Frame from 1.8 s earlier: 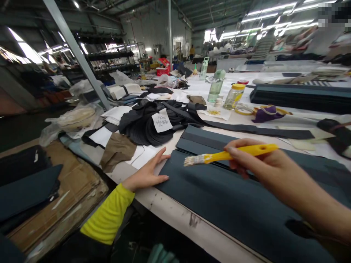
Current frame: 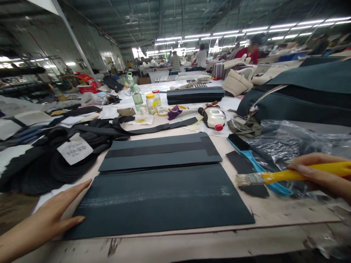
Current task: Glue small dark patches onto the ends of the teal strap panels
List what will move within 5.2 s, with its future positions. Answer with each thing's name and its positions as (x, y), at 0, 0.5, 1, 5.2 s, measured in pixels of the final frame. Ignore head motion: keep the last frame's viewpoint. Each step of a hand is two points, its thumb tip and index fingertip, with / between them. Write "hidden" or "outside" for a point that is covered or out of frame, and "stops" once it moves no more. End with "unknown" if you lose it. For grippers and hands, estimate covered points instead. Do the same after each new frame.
long black fabric strip: (154, 129) (153, 129) (153, 129) (146, 194)
left hand: (83, 210)/(89, 182) (156, 128)/(153, 126) (156, 125)/(153, 126) (114, 189)/(124, 180)

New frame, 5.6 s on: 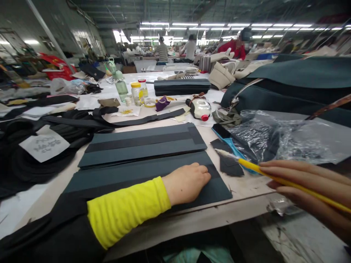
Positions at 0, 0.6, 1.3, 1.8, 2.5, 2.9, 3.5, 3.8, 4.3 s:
yellow-handled glue brush: (277, 178) (248, 184) (255, 185) (275, 189) (305, 196) (348, 208) (278, 204) (274, 204) (272, 200)
small dark fabric patch: (226, 156) (226, 156) (226, 156) (226, 156) (237, 161) (248, 169) (213, 174) stops
left hand: (201, 183)/(209, 183) (205, 182)/(212, 178) (205, 181)/(209, 183) (227, 163)/(224, 162) (238, 164)/(232, 167) (239, 153)/(234, 154) (216, 160)/(218, 150) (213, 159)/(216, 150) (207, 156)/(213, 149)
right hand: (285, 191)/(264, 172) (251, 188)/(238, 184) (266, 196)/(248, 188) unknown

